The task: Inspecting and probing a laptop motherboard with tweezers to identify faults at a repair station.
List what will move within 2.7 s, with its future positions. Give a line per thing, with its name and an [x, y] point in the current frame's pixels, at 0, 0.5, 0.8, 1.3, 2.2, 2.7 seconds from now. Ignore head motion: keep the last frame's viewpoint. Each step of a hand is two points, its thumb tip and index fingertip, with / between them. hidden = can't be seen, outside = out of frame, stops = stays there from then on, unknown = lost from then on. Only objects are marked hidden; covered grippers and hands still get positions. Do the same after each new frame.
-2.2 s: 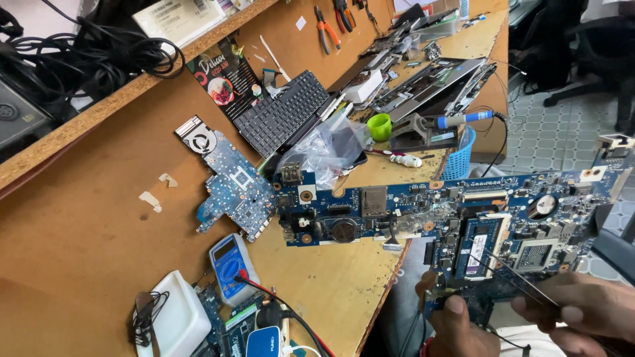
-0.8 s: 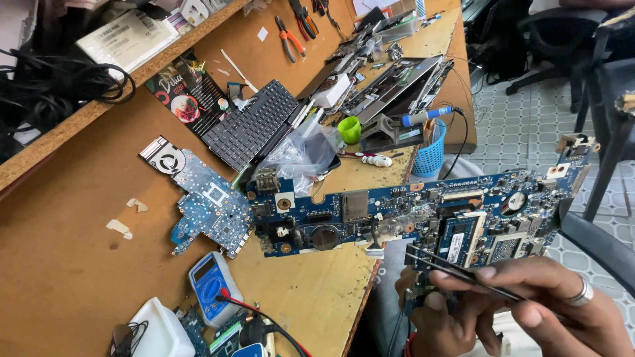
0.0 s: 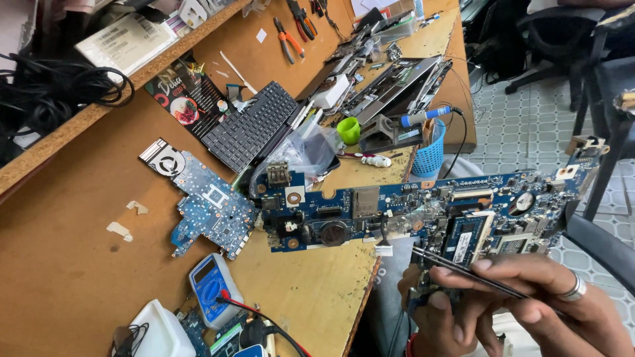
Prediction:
blue laptop motherboard with RAM stick: [450, 221] [456, 218] [455, 218] [457, 216] [467, 215] [467, 214]
black metal tweezers: [496, 286] [496, 272] [503, 271] [505, 270] stops
left hand: [453, 297]/[460, 290] [459, 294]/[464, 301] [449, 294]/[456, 269] [445, 293]/[444, 257] [465, 302]/[450, 296] [460, 286]/[471, 289]
right hand: [524, 305]/[481, 263] [521, 294]/[478, 252] [525, 291]/[485, 250] [529, 289]/[487, 250] [540, 299]/[497, 245] [538, 299]/[496, 245]

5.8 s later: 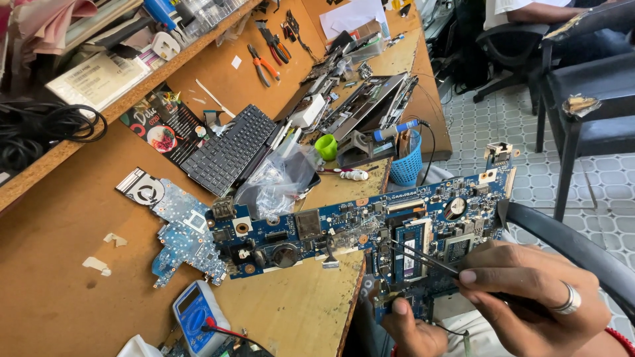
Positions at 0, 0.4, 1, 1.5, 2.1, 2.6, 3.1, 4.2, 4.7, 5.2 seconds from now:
black metal tweezers: [471, 281] [472, 279] [471, 280] [474, 296] [495, 311] [499, 316] [491, 312] [493, 303] stops
right hand: [462, 293]/[470, 277] [470, 292]/[471, 276] [469, 297]/[469, 278] [464, 303]/[461, 291] [480, 313]/[475, 305] [484, 321]/[475, 307] [484, 310]/[468, 304] [486, 304]/[476, 295] [483, 303]/[479, 296] [493, 307]/[473, 297]

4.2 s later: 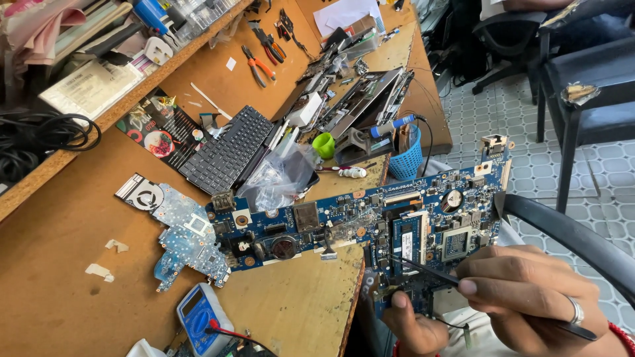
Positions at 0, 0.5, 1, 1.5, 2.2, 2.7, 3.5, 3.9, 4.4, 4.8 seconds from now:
blue laptop motherboard with RAM stick: [387, 227] [390, 227] [389, 227] [372, 240] [370, 241] [369, 238] [370, 237] [377, 234] [374, 240] [368, 244]
black metal tweezers: [486, 295] [487, 292] [484, 291] [532, 287] [534, 277] [528, 266] [527, 267] [540, 260] [570, 260] [559, 271]
left hand: [398, 294]/[388, 274] [416, 299]/[409, 295] [416, 299]/[405, 293] [387, 307]/[394, 313] [387, 307]/[389, 309] [387, 306]/[385, 303] [390, 305]/[387, 303] [391, 301]/[387, 301] [387, 304]/[382, 302] [384, 307]/[380, 304]
right hand: [479, 297]/[468, 287] [477, 295]/[472, 288] [487, 298]/[467, 290] [518, 288]/[508, 273] [527, 281]/[512, 265] [527, 262]/[507, 258] [529, 258]/[507, 259] [531, 250]/[521, 257] [560, 259]/[540, 248] [522, 262]/[520, 250]

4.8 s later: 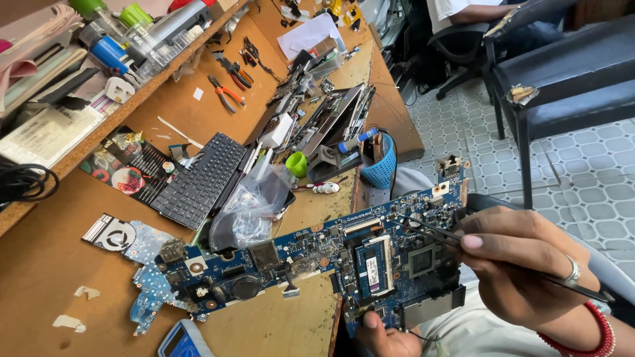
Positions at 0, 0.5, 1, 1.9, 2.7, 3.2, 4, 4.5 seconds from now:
black metal tweezers: [506, 258] [514, 259] [519, 259] [504, 263] [505, 265] [507, 265] [505, 257] [507, 254]
right hand: [475, 253]/[472, 243] [488, 253]/[480, 242] [496, 251]/[489, 243] [484, 254]/[476, 247] [484, 259]/[474, 253] [491, 264]/[481, 251] [488, 257]/[480, 246] [477, 242]/[480, 242]

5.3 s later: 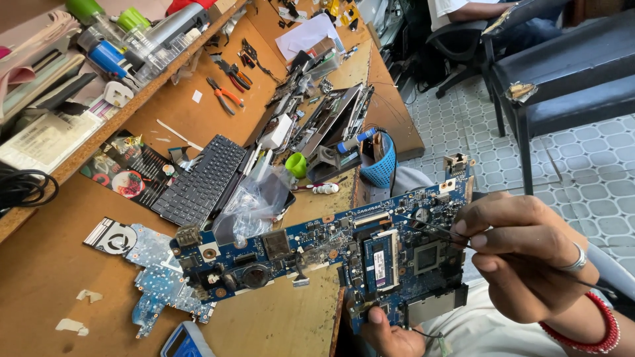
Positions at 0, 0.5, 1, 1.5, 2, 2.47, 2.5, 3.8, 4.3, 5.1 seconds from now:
blue laptop motherboard with RAM stick: [358, 248] [358, 248] [355, 247] [355, 245] [358, 247] [359, 244] [360, 244] [354, 245] [346, 241] [336, 247]
black metal tweezers: [511, 257] [511, 257] [500, 260] [500, 262] [499, 264] [496, 258] [497, 258] [499, 255] [522, 258] [495, 259]
left hand: [377, 311]/[381, 315] [376, 310]/[377, 314] [377, 311]/[377, 310] [374, 311]/[373, 312] [376, 309]/[372, 311] [379, 309]/[365, 307] [378, 309]/[370, 309] [374, 307]/[371, 309] [365, 304]/[358, 302] [355, 309]/[364, 309]
right hand: [490, 255]/[484, 245] [488, 253]/[482, 243] [484, 259]/[475, 250] [483, 256]/[475, 253] [487, 256]/[479, 256] [483, 254]/[471, 254] [483, 253]/[471, 253] [487, 248]/[480, 247] [495, 247]/[490, 244] [455, 242]/[477, 250]

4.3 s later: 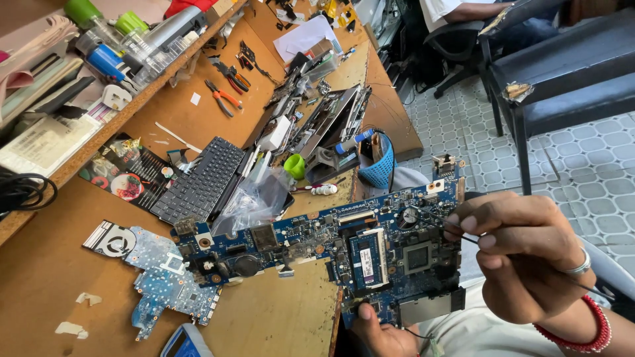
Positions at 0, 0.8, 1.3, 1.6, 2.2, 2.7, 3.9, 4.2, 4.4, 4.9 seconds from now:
blue laptop motherboard with RAM stick: [346, 244] [336, 250] [335, 248] [335, 248] [332, 250] [334, 246] [333, 245] [330, 247] [323, 253] [322, 252]
black metal tweezers: [521, 260] [494, 262] [488, 257] [486, 254] [500, 254] [499, 254] [495, 245] [509, 247] [516, 244] [509, 242]
left hand: [365, 306]/[359, 305] [356, 311]/[364, 312] [356, 310]/[358, 308] [356, 312]/[364, 312] [355, 312]/[362, 311] [356, 310]/[360, 307] [357, 310]/[355, 306] [355, 311]/[353, 304] stops
right hand: [494, 249]/[488, 246] [454, 245]/[476, 253] [449, 241]/[467, 250] [453, 239]/[472, 247] [461, 234]/[480, 245] [457, 235]/[474, 246] [460, 226]/[480, 240] [473, 225]/[485, 237] [480, 222]/[496, 231] [477, 224]/[493, 232]

